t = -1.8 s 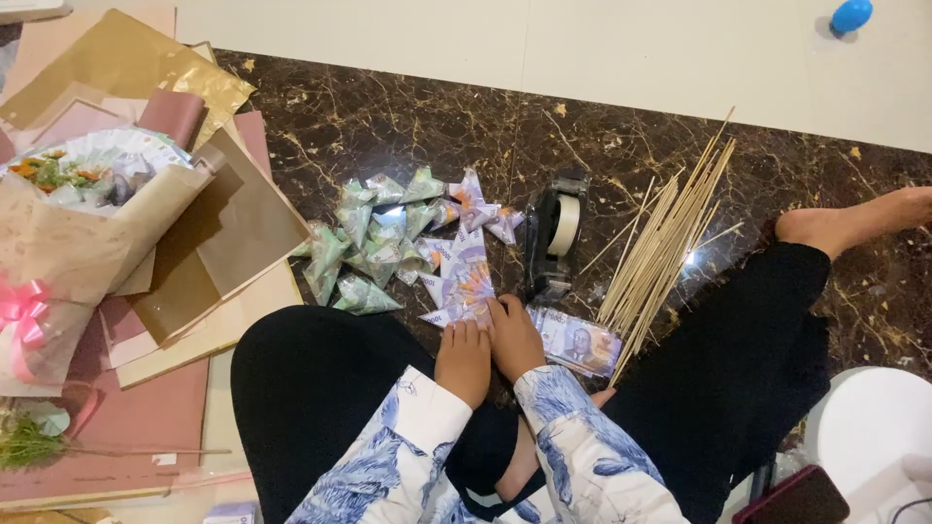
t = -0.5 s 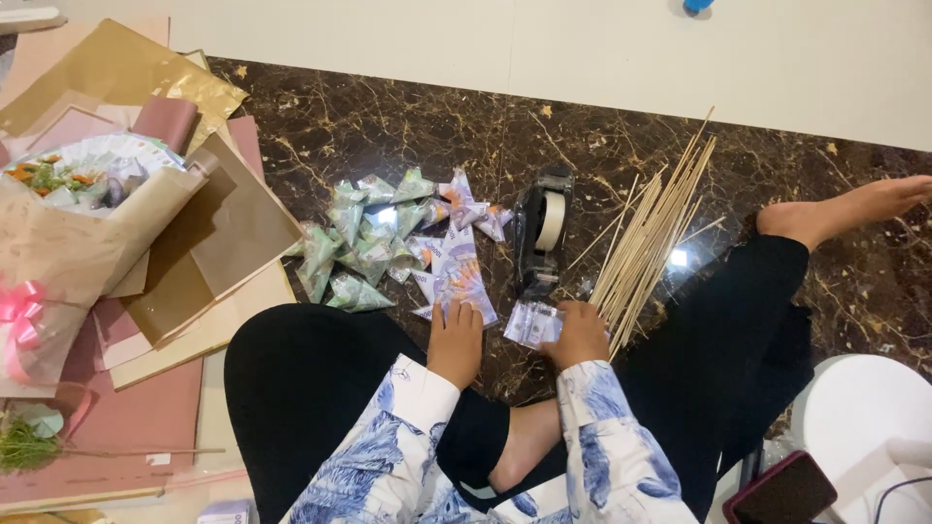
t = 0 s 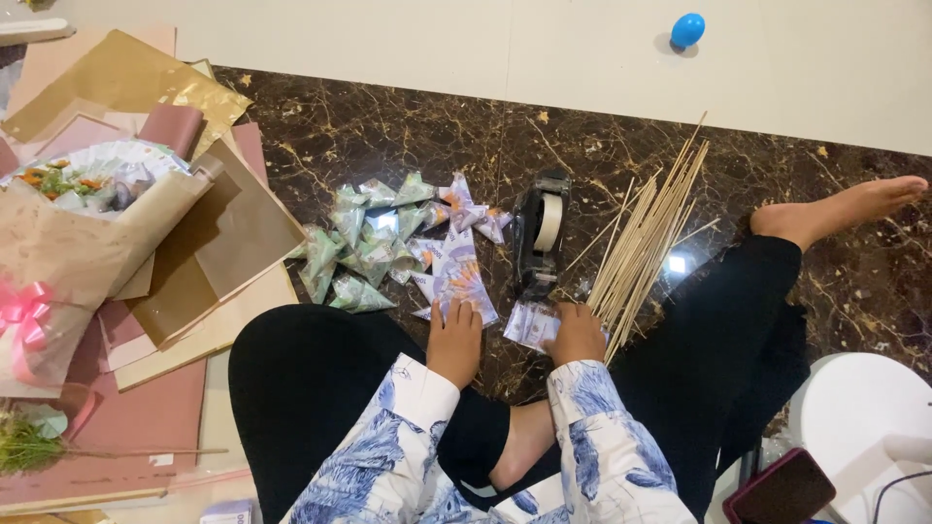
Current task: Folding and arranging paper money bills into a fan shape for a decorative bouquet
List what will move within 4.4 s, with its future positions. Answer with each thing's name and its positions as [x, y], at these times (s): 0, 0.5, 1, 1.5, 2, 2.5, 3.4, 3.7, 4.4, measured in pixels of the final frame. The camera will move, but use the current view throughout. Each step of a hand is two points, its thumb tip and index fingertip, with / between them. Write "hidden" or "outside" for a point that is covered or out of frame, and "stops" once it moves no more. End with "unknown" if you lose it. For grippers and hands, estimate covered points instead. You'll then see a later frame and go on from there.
fan of folded purple banknotes: [460, 282] [458, 284] [444, 284] [444, 284] [444, 284] [444, 284] [444, 284] [444, 284] [463, 262]
black tape dispenser: [542, 233] [542, 233] [542, 233] [542, 233] [542, 233] [542, 233] [585, 240] [595, 228] [591, 218]
bunch of green and purple banknote cones: [382, 240] [382, 240] [382, 240] [354, 257] [345, 233] [307, 212] [329, 205] stops
left hand: [471, 335]/[474, 316] [471, 335]/[474, 318] [420, 300]/[414, 271] [403, 280]/[414, 269] [405, 266]/[391, 243] [336, 242]/[318, 233] [337, 275]/[333, 261] [414, 306]/[408, 271] [471, 343]/[478, 311]
right hand: [545, 346]/[562, 312] [553, 341]/[564, 306] [537, 291]/[573, 275] [442, 245]/[442, 245] [407, 233]/[406, 222] [417, 253]/[405, 232] [553, 292]/[590, 283] [567, 275]/[611, 261] [496, 295]/[486, 276]

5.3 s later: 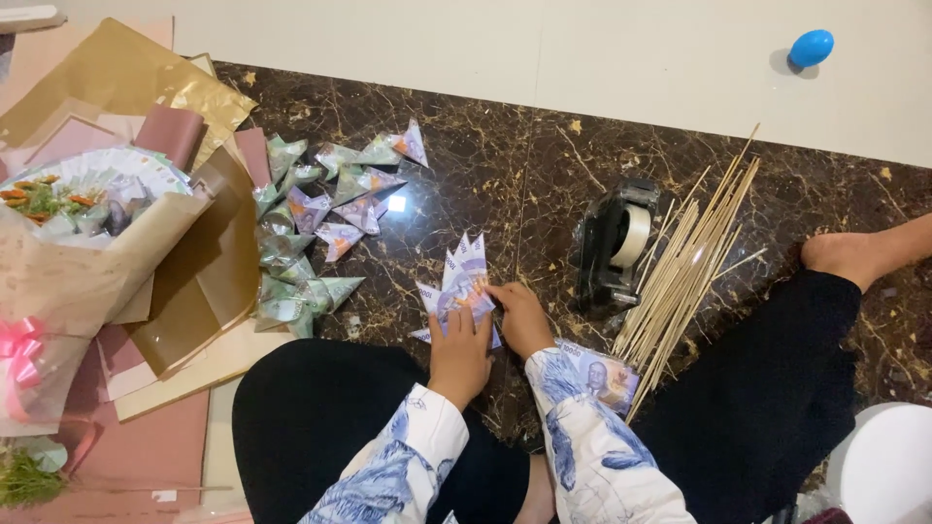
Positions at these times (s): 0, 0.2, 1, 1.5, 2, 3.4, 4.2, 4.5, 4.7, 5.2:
left hand: [490, 360]/[484, 316] [492, 349]/[484, 311] [485, 348]/[480, 306] [477, 343]/[475, 304] [478, 355]/[476, 312] [477, 356]/[479, 314] [478, 355]/[482, 319] [475, 354]/[481, 319] [476, 354]/[481, 321] [445, 337]/[425, 320]
right hand: [508, 306]/[484, 289] [508, 307]/[483, 293] [505, 306]/[485, 294] [490, 307]/[487, 294] [492, 305]/[486, 294] [494, 303]/[486, 294] [491, 306]/[487, 293] stops

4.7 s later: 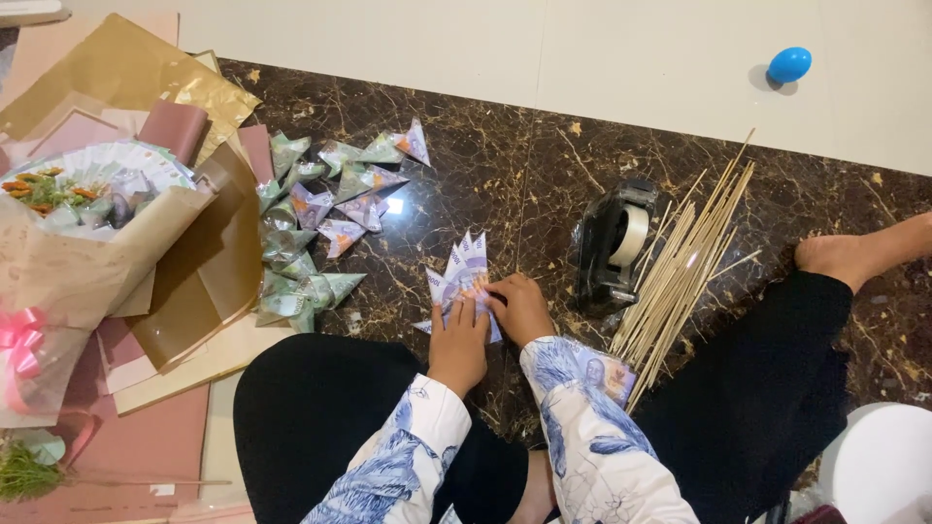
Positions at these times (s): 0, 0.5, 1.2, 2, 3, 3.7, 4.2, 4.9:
fan of folded purple banknotes: [463, 288] [466, 294] [464, 291] [467, 290] [471, 290] [472, 290] [482, 298] [478, 295]
left hand: [477, 349]/[482, 316] [446, 332]/[426, 315] [433, 312]/[437, 299] [447, 297]/[446, 284] [460, 299]/[456, 283] [459, 299]/[456, 284] [469, 308]/[466, 296] [465, 302]/[460, 290]

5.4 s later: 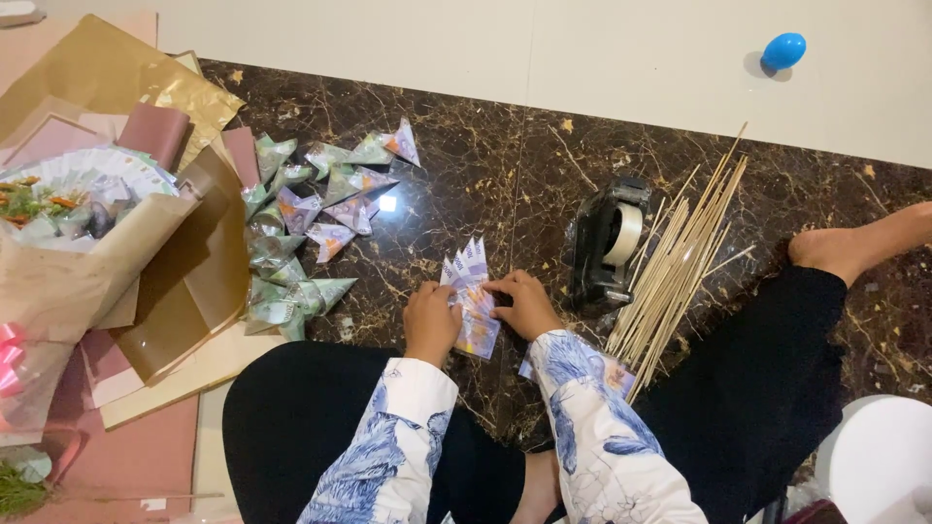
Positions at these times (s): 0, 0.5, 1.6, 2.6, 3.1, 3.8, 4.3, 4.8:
left hand: [458, 308]/[453, 295] [457, 309]/[453, 297] [451, 301]/[447, 294] [455, 293]/[438, 266] [447, 305]/[418, 287] [465, 308]/[466, 299] [478, 332]/[481, 321] [483, 325]/[484, 319]
right hand: [492, 314]/[487, 291] [494, 317]/[487, 292] [494, 316]/[488, 291] [495, 316]/[488, 293] [495, 316]/[489, 293] [495, 314]/[488, 293] [496, 314]/[486, 293] [522, 317]/[511, 291]

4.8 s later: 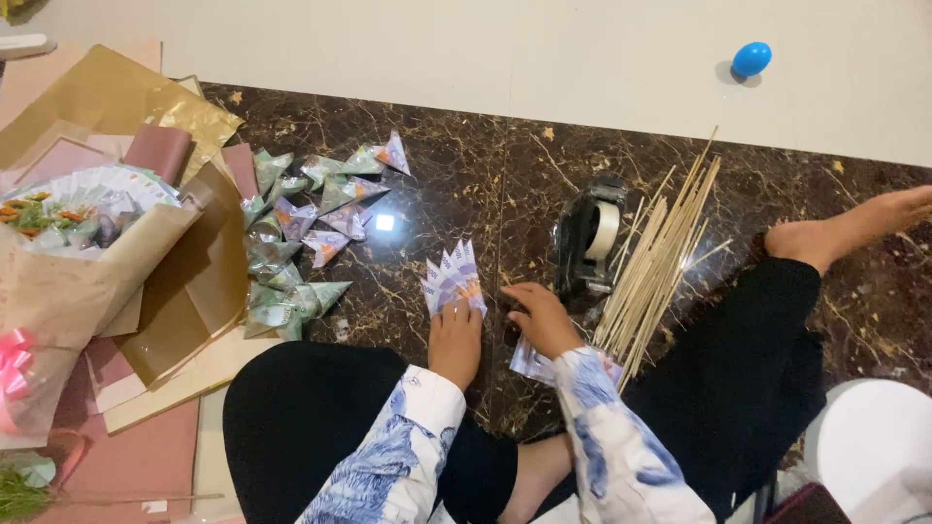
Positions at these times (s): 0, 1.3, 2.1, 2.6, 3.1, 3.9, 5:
purple banknote: hidden [570, 342] [491, 338] [506, 384] [519, 375] [505, 356] [507, 368]
left hand: [475, 321]/[475, 315] [491, 352]/[496, 335] [489, 355]/[491, 346] [492, 358]/[499, 351] [502, 376]/[492, 349] [504, 367]/[484, 318] [493, 356]/[503, 348]
right hand: [512, 313]/[501, 288] [588, 339]/[590, 326] [494, 374]/[492, 357] [532, 354]/[534, 329] [536, 366]/[537, 342] [510, 366]/[508, 351] [511, 367]/[518, 346]

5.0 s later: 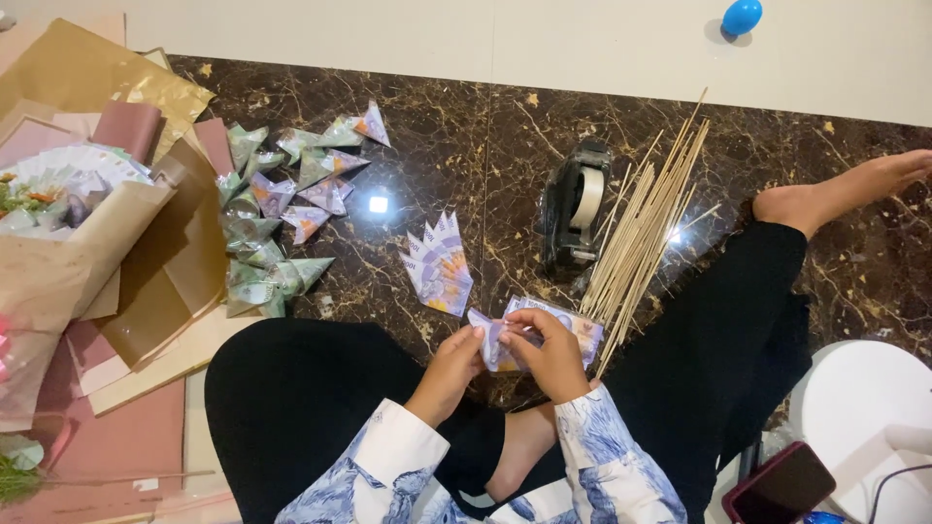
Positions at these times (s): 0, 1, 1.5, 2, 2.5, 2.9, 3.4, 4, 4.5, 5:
purple banknote: [495, 342] [494, 345] [494, 349] [491, 355] [485, 345] [481, 324] [487, 321] [489, 309] [491, 309] [494, 315]
left hand: [481, 330]/[492, 323] [491, 343]/[482, 318] [496, 341]/[489, 329] [497, 342]/[489, 329] [484, 334]/[481, 324] [491, 330]/[459, 308] [456, 307]/[466, 309] [479, 336]/[459, 318] stops
right hand: [499, 341]/[506, 319] [498, 336]/[500, 325] [499, 339]/[499, 334] [497, 347]/[496, 340] [492, 337]/[491, 323] [502, 328]/[499, 325] [499, 325]/[500, 330] [594, 264]/[601, 251] [584, 255]/[589, 253] [585, 258]/[593, 260]

